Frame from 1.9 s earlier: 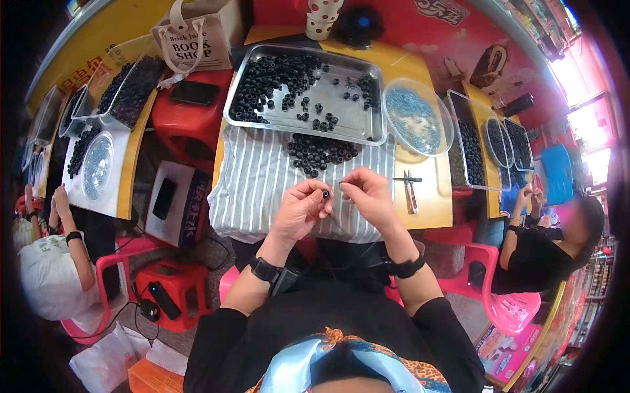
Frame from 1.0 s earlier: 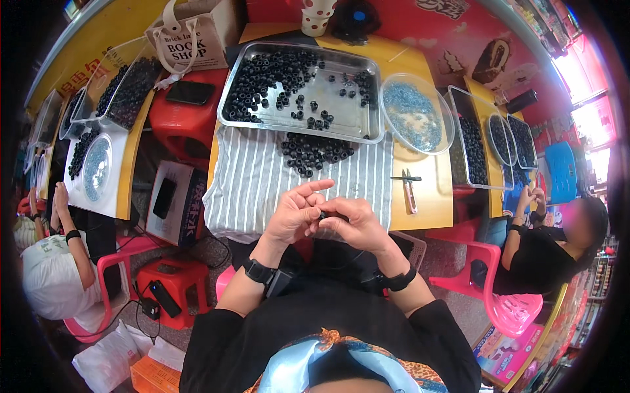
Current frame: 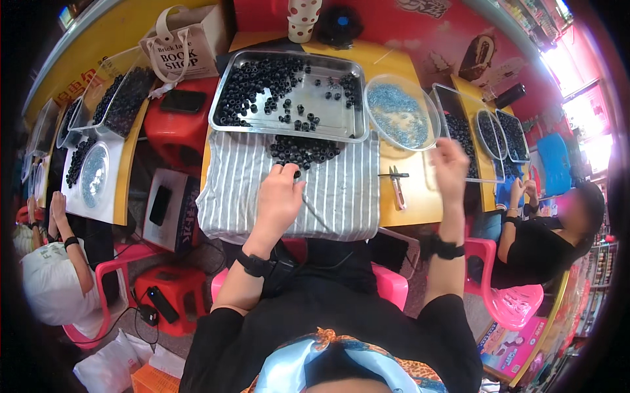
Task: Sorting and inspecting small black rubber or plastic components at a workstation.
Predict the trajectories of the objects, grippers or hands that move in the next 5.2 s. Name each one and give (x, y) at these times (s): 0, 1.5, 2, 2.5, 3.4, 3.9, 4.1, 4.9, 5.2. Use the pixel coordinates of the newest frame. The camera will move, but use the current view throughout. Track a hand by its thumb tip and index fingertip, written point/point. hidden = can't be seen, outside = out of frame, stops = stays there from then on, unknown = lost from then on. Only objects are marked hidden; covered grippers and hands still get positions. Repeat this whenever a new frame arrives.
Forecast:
small black ring: (297, 174) (310, 190) (304, 191) (304, 189) (311, 194) (313, 196) (312, 197) hidden hidden
left hand: (301, 182)/(297, 171) (303, 191)/(314, 182) (297, 191)/(305, 182) (295, 189)/(302, 181) (303, 195)/(310, 187) (305, 198)/(312, 190) (306, 198)/(313, 190) (306, 198)/(310, 187) (292, 178)/(291, 165)
right hand: (428, 152)/(432, 144) (327, 182)/(328, 177) (303, 170)/(306, 167) (333, 186)/(334, 181) (320, 203)/(319, 195) (316, 205)/(319, 202) (315, 206)/(318, 201) (369, 186)/(373, 178) (450, 139)/(455, 133)

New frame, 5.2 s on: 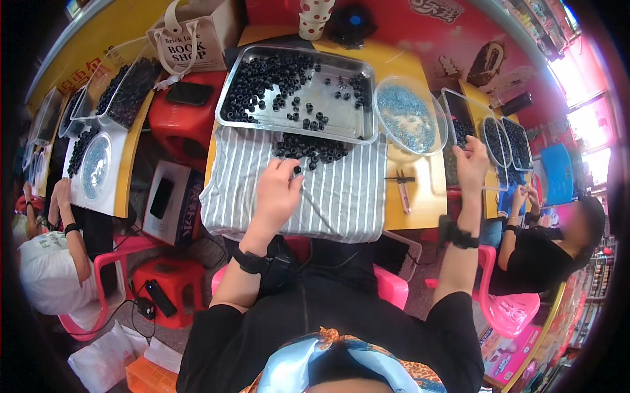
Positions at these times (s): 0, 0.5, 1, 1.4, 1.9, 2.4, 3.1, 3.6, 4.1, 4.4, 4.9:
small black ring: (297, 170) (299, 172) (317, 184) (316, 187) (320, 195) (326, 195) (317, 190) (318, 192) (322, 195) (321, 197) (319, 212)
left hand: (299, 177)/(297, 164) (302, 177)/(302, 168) (310, 185)/(317, 176) (309, 186)/(315, 182) (321, 199)/(318, 192) (324, 200)/(328, 193) (311, 192)/(319, 185) (313, 193)/(321, 186) (315, 196)/(320, 189) (315, 199)/(319, 190) (316, 209)/(324, 183)
right hand: (457, 145)/(462, 139) (330, 175)/(332, 169) (328, 195)/(330, 192) (332, 193)/(329, 188) (330, 198)/(328, 193) (332, 199)/(332, 197) (314, 158)/(323, 158) (333, 170)/(331, 170) (330, 202)/(329, 197) (327, 205)/(326, 198) (320, 220)/(318, 209)

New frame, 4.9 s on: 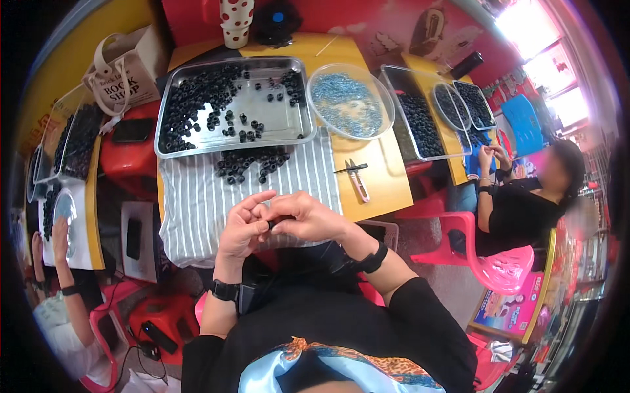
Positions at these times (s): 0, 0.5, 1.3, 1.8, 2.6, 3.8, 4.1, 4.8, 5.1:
handful of black rings: hidden hidden hidden hidden hidden (232, 141) (233, 143) (240, 133) (236, 174)
left hand: (268, 221)/(273, 193) (267, 205)/(277, 188) (248, 185)/(253, 172) (179, 141)/(184, 143) (183, 150)/(179, 139) (198, 159)/(207, 154) (198, 160)/(207, 155) (223, 177)/(221, 169) (245, 198)/(211, 171)
right hand: (275, 232)/(269, 222) (409, 130)/(415, 118) (298, 157)/(294, 140) (310, 135)/(313, 122) (311, 142)/(315, 126) (219, 148)/(231, 143) (218, 151)/(232, 145) (225, 142)/(234, 137) (234, 184)/(239, 178)

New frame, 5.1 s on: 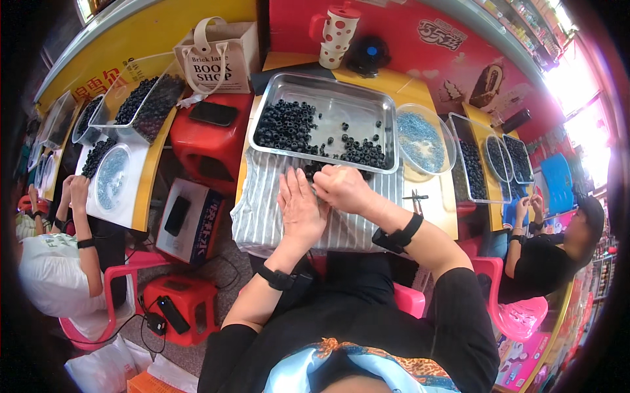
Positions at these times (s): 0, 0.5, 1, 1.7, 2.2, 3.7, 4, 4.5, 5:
small black ring: hidden hidden (354, 207) (354, 207) (354, 207) (351, 209) (359, 207) (377, 218) (370, 111)
handful of black rings: hidden (357, 150) (355, 143) (342, 152) (352, 149) hidden hidden hidden hidden
left hand: (321, 202)/(299, 171) (320, 204)/(301, 171) (332, 203)/(302, 171) (331, 202)/(306, 169) (343, 213)/(333, 181) (337, 210)/(330, 177) (336, 209)/(329, 180) (363, 217)/(371, 211) (357, 105)/(374, 98)
right hand: (318, 187)/(325, 183) (318, 192)/(321, 186) (347, 144)/(352, 140) (332, 154)/(342, 153) (341, 150)/(349, 152) (356, 212)/(357, 203) (357, 212)/(360, 205) (372, 223)/(375, 212) (427, 184)/(430, 176)

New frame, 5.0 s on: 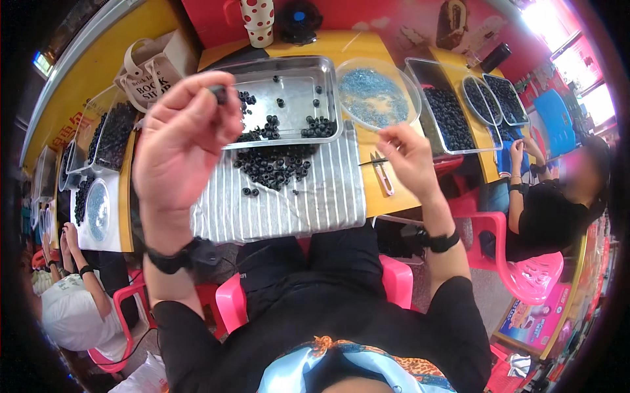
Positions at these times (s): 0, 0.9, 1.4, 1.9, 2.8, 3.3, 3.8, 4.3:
small black ring: (219, 94) (285, 208) (294, 203) (294, 204) (294, 207) (294, 206) (292, 204) (292, 210)
pinch of tiny blue parts: hidden hidden (366, 113) (373, 94) (343, 140) (321, 176) stops
left hand: (194, 97)/(222, 77) (284, 212)/(291, 201) (290, 206)/(300, 199) (287, 206)/(298, 197) (289, 208)/(299, 200) (288, 206)/(297, 196) (286, 207)/(294, 197) (284, 212)/(293, 202)
right hand: (379, 145)/(380, 135) (364, 128)/(371, 123) (362, 117)/(375, 122) (369, 93)/(377, 102) (309, 185)/(319, 174) (338, 185)/(336, 179) (322, 202)/(316, 198) (309, 216)/(307, 211)

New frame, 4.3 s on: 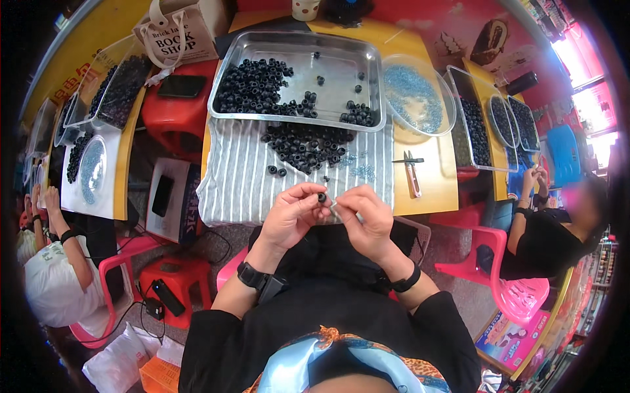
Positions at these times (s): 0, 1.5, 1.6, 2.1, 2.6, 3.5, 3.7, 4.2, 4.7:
small black ring: (282, 172) (282, 172) (282, 172) (282, 172) (282, 172) (282, 172) (282, 172) (282, 171) (313, 183)
left hand: (311, 198)/(321, 189) (311, 201)/(317, 191) (310, 201)/(316, 192) (307, 197)/(314, 186) (314, 199)/(321, 189) (321, 223)/(330, 198) (331, 220)/(339, 200) (280, 178)/(279, 167) (307, 187)/(316, 175)
right hand: (339, 206)/(340, 201) (324, 205)/(323, 199) (324, 205)/(324, 196) (333, 191)/(333, 184) (326, 207)/(330, 202) (322, 237)/(327, 225) (377, 206)/(379, 196) (438, 152)/(442, 144) (372, 181)/(377, 178)

